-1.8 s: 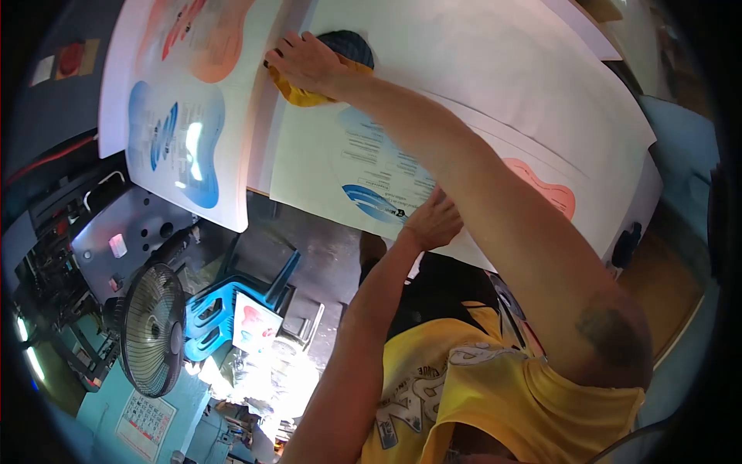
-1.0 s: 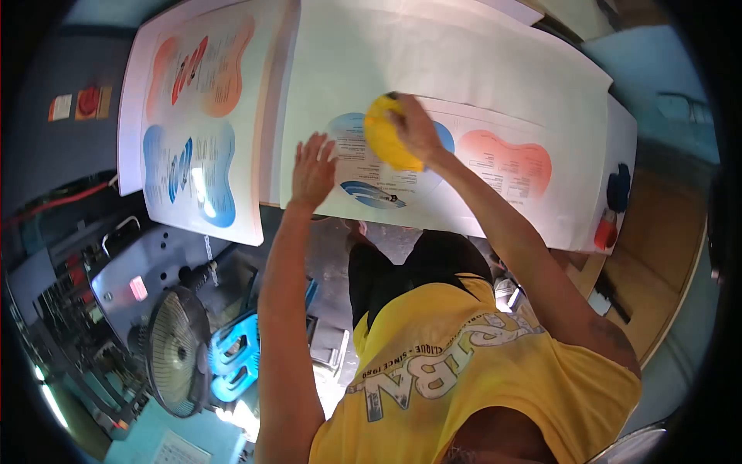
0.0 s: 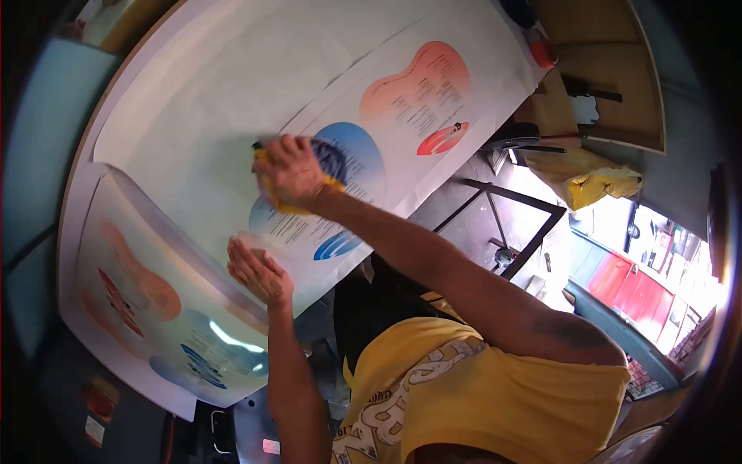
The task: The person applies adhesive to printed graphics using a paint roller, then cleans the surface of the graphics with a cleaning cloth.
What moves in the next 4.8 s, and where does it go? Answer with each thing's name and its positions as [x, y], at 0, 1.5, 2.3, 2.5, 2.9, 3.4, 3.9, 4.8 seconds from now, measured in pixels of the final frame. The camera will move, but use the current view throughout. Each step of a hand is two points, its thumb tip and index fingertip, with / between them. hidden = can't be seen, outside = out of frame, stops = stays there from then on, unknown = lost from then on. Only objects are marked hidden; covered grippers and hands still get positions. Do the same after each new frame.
yellow and dark blue cleaning cloth: [301, 174] [327, 159] [273, 228] [289, 243] [320, 247] [429, 135] [498, 76] [428, 71]
right hand: [270, 186]/[261, 168] [305, 165]/[291, 150] [252, 251]/[247, 246] [261, 264]/[257, 255] [296, 259]/[288, 246] [412, 125]/[413, 107] [486, 62]/[493, 49] [408, 69]/[397, 54]

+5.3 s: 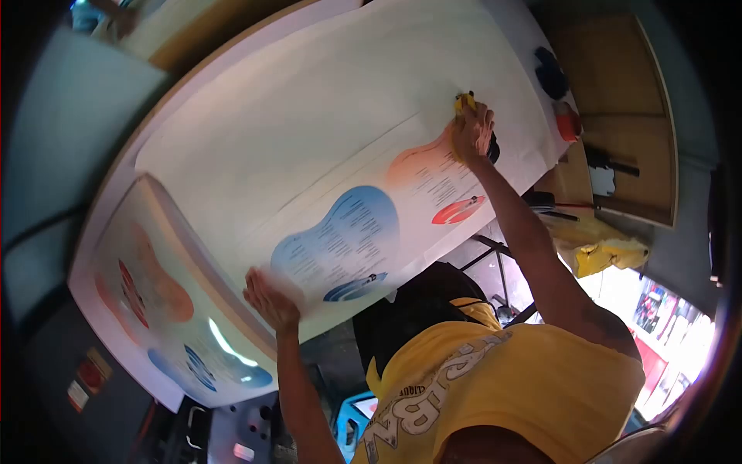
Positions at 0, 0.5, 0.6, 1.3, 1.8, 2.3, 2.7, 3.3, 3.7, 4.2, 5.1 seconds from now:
yellow and dark blue cleaning cloth: [474, 130] [283, 252] [274, 254] [489, 123] [512, 168] [412, 209] [302, 277] [328, 329] [341, 289] [477, 181] [396, 239]
left hand: [278, 289]/[259, 272] [274, 290]/[258, 274] [274, 290]/[258, 277] [275, 287]/[260, 271] [277, 287]/[261, 269] [273, 289]/[256, 272] [266, 291]/[247, 276] [270, 297]/[247, 281] [302, 304]/[277, 288] [304, 293]/[279, 282] [303, 292]/[281, 282]
right hand: [457, 119]/[459, 98] [264, 273]/[256, 263] [258, 280]/[251, 273] [476, 108]/[478, 93] [505, 153]/[510, 139] [393, 203]/[390, 184] [279, 293]/[271, 283] [311, 333]/[298, 326] [315, 296]/[308, 285] [460, 175]/[463, 154] [379, 239]/[372, 223]

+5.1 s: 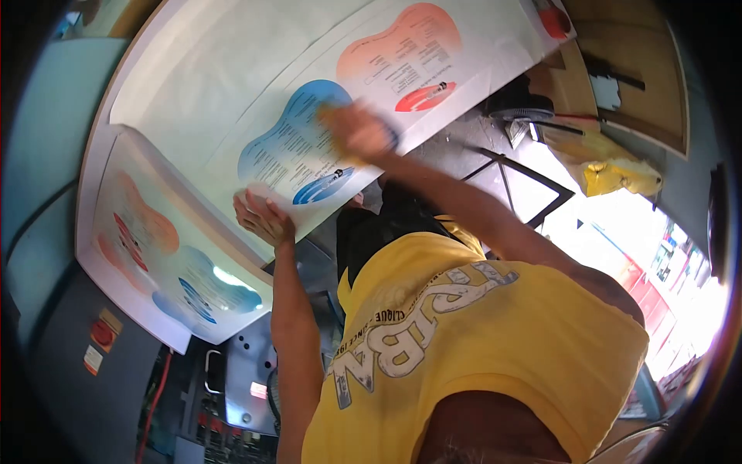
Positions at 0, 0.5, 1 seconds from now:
yellow and dark blue cleaning cloth: [357, 130] [416, 103] [451, 43]
right hand: [339, 132]/[328, 117] [393, 99]/[389, 80] [435, 35]/[437, 16]

